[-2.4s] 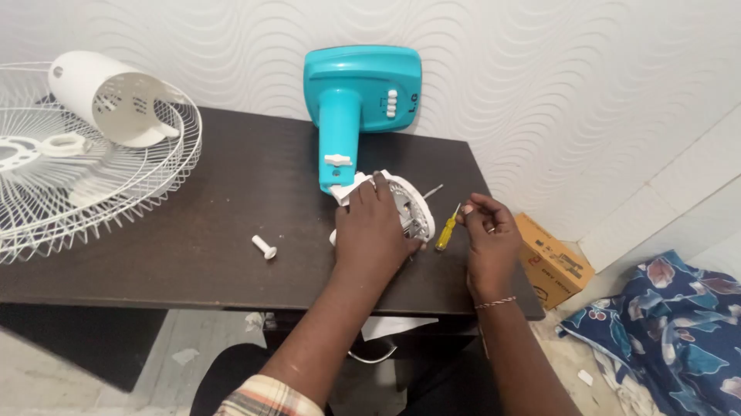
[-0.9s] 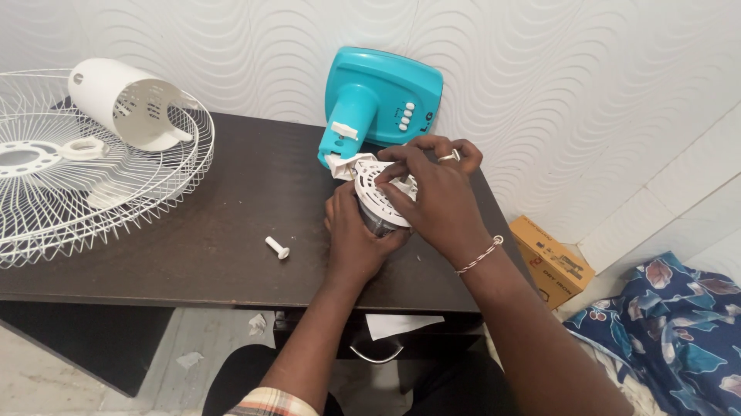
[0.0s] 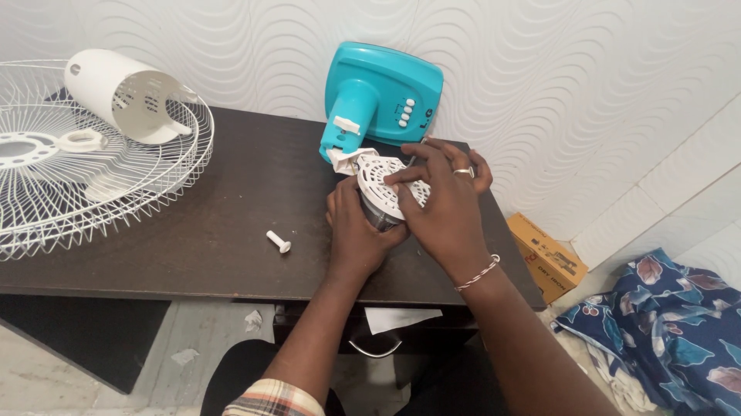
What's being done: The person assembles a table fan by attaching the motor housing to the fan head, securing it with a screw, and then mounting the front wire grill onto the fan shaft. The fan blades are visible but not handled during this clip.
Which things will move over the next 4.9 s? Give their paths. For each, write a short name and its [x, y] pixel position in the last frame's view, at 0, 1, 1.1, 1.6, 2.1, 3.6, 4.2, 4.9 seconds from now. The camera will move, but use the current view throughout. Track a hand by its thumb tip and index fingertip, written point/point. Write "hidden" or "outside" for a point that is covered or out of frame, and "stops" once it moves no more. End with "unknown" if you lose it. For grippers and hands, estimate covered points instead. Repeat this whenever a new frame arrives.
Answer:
teal table fan body with motor: [347, 128] [345, 133] [343, 132] [344, 132] [343, 135] stops
yellow screwdriver: [455, 227] [455, 227] [455, 227] [440, 233] [467, 127] [395, 142] stops
left hand: [407, 223]/[366, 176] [404, 221]/[361, 172] [404, 219]/[359, 174] [403, 215]/[349, 176] [406, 222]/[354, 177] [413, 226]/[352, 161] [415, 225]/[357, 161] [411, 225]/[359, 161]
right hand: [398, 185]/[407, 152] [480, 206]/[473, 187] [470, 224]/[458, 205] [446, 241]/[441, 228] [501, 120]/[522, 83] [396, 118]/[398, 85] [391, 113]/[396, 96] [396, 114]/[392, 97]

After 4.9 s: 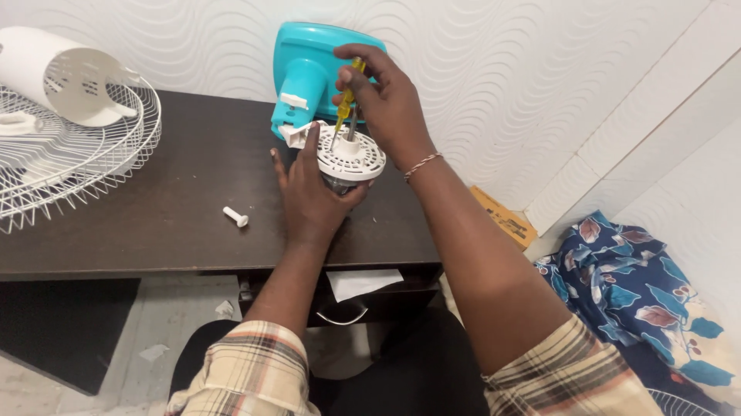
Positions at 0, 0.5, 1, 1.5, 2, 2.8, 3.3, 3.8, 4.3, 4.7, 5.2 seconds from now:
yellow screwdriver: [346, 102] [342, 103] [340, 105] [339, 104] [340, 105] [346, 107] [345, 100] [351, 95] [344, 97] [342, 104] [420, 116]
left hand: [369, 185]/[313, 125] [369, 185]/[314, 127] [371, 184]/[317, 130] [373, 185]/[321, 131] [371, 187]/[321, 133] [372, 187]/[307, 129] [370, 187]/[316, 127] [370, 188]/[324, 129] stops
right hand: [341, 75]/[337, 60] [339, 77]/[335, 45] [335, 84]/[322, 52] [318, 81]/[321, 49] [322, 80]/[325, 56] [337, 91]/[343, 54] [333, 87]/[339, 50] [333, 82]/[347, 54] [335, 78]/[340, 45] [326, 85]/[334, 55] [445, 106]/[453, 111]

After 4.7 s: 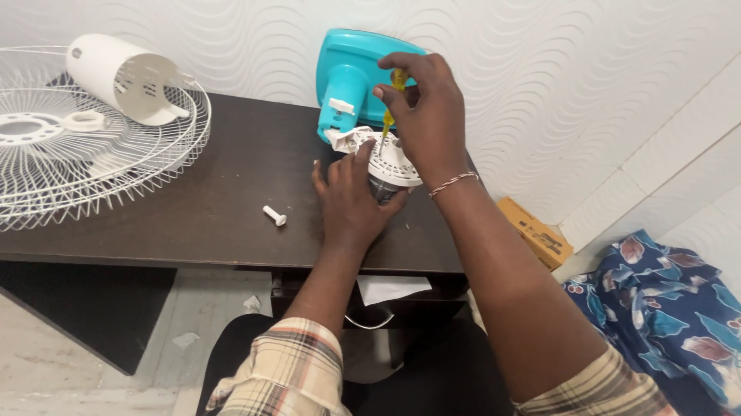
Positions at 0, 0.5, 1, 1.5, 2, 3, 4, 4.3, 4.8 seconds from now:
yellow screwdriver: [390, 111] [463, 124] [421, 191] [421, 190] [425, 184] stops
white plastic motor housing cover: [125, 79] [125, 79] [125, 79] [125, 79] [125, 79] [125, 79] [145, 62] [145, 71] [149, 71]
left hand: [407, 193]/[369, 140] [407, 192]/[366, 137] [407, 189]/[353, 138] [409, 188]/[350, 135] [407, 190]/[353, 134] [254, 99]/[236, 71] [120, 87]/[137, 76] [126, 76]/[131, 70] [112, 85]/[113, 84]
right hand: [374, 92]/[385, 62] [490, 116]/[497, 121] [424, 188]/[431, 183] [427, 183]/[432, 179] [442, 166]/[443, 163] [400, 130]/[394, 125] [377, 128]/[374, 125] stops

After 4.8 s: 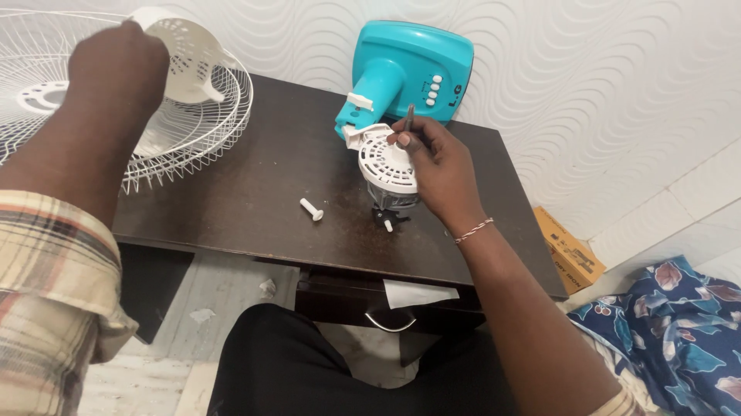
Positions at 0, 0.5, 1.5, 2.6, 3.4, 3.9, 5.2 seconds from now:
teal table fan body with motor: [368, 104] [369, 103] [370, 106] [353, 83] [374, 71] [398, 77] [385, 66]
white plastic motor housing cover: [176, 55] [197, 42] [271, 153] [207, 186] [281, 165] [298, 145] [303, 149]
left hand: [140, 68]/[142, 66] outside [265, 137]/[253, 121] [264, 219]/[233, 164] [326, 185]/[235, 113] [332, 173]/[259, 99] [332, 143]/[264, 96]
right hand: [400, 136]/[396, 130] [398, 135]/[395, 129] [400, 137]/[396, 134] [383, 1]/[375, 8] [337, 22]/[332, 20] [320, 51]/[314, 44] [445, 134]/[498, 119]

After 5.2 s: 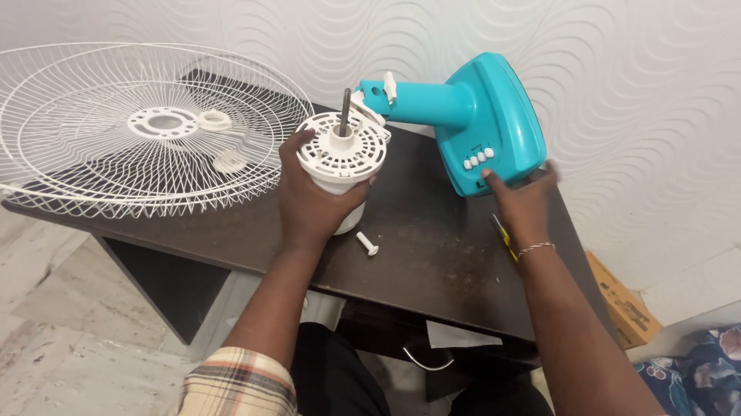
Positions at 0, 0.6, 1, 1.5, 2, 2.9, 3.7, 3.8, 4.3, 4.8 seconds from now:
teal table fan body with motor: [431, 105] [447, 84] [450, 86] [471, 116] [474, 149] [458, 142] [458, 148] [461, 146] [480, 167] [488, 165]
white plastic motor housing cover: [339, 191] [339, 191] [339, 191] [339, 190] [344, 187] [345, 187] [347, 185] [349, 182] [372, 180] [378, 177]
left hand: [370, 180]/[310, 132] [367, 180]/[307, 131] [361, 180]/[300, 128] [361, 183]/[288, 124] [365, 185]/[315, 125] [358, 184]/[311, 131] [357, 179]/[305, 127] [360, 177]/[308, 124] [379, 177]/[342, 112] [386, 175]/[348, 113]
right hand: [489, 173]/[548, 161] [545, 121]/[606, 85] [547, 133]/[617, 72] [553, 179]/[616, 143] [563, 161]/[614, 113] [546, 69]/[578, 47] [543, 143]/[560, 121] [538, 145]/[558, 132] [582, 143]/[611, 137] [599, 159]/[649, 151]

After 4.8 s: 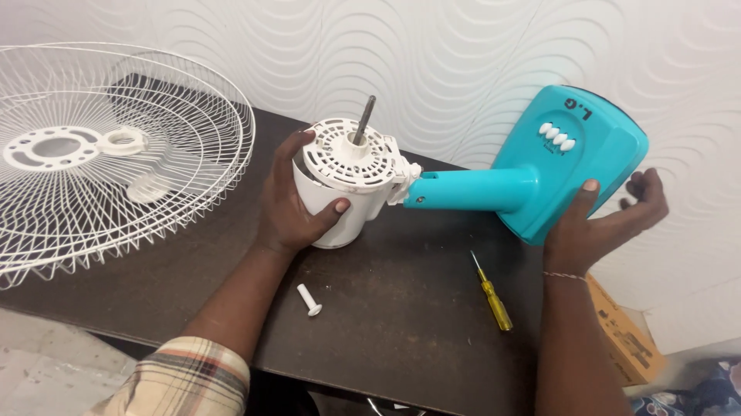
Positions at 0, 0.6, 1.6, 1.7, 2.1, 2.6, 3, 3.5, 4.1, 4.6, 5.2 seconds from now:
teal table fan body with motor: [465, 191] [483, 184] [475, 179] [476, 180] [474, 181] [478, 179] [477, 180] [476, 180] [503, 165] [512, 175] [505, 179]
white plastic motor housing cover: [342, 205] [345, 207] [352, 208] [350, 208] [356, 211] [360, 207] [360, 208] [357, 204] [355, 200] [353, 203] [359, 204]
left hand: [350, 201]/[307, 133] [358, 204]/[302, 122] [372, 202]/[328, 130] [369, 201]/[327, 131] [383, 212]/[331, 127] [391, 215]/[336, 134] [391, 215]/[344, 139] [388, 203]/[319, 116] [375, 202]/[340, 146] [369, 203]/[339, 149] [375, 208]/[344, 149]
right hand: [588, 184]/[643, 175] [365, 133]/[356, 137] [366, 119]/[357, 131] [364, 121]/[355, 133] [365, 121]/[355, 135] [371, 112]/[363, 129] [371, 114]/[363, 127] [359, 117]/[355, 135] [406, 206]/[388, 126] [395, 204]/[382, 149] [397, 128]/[392, 148]

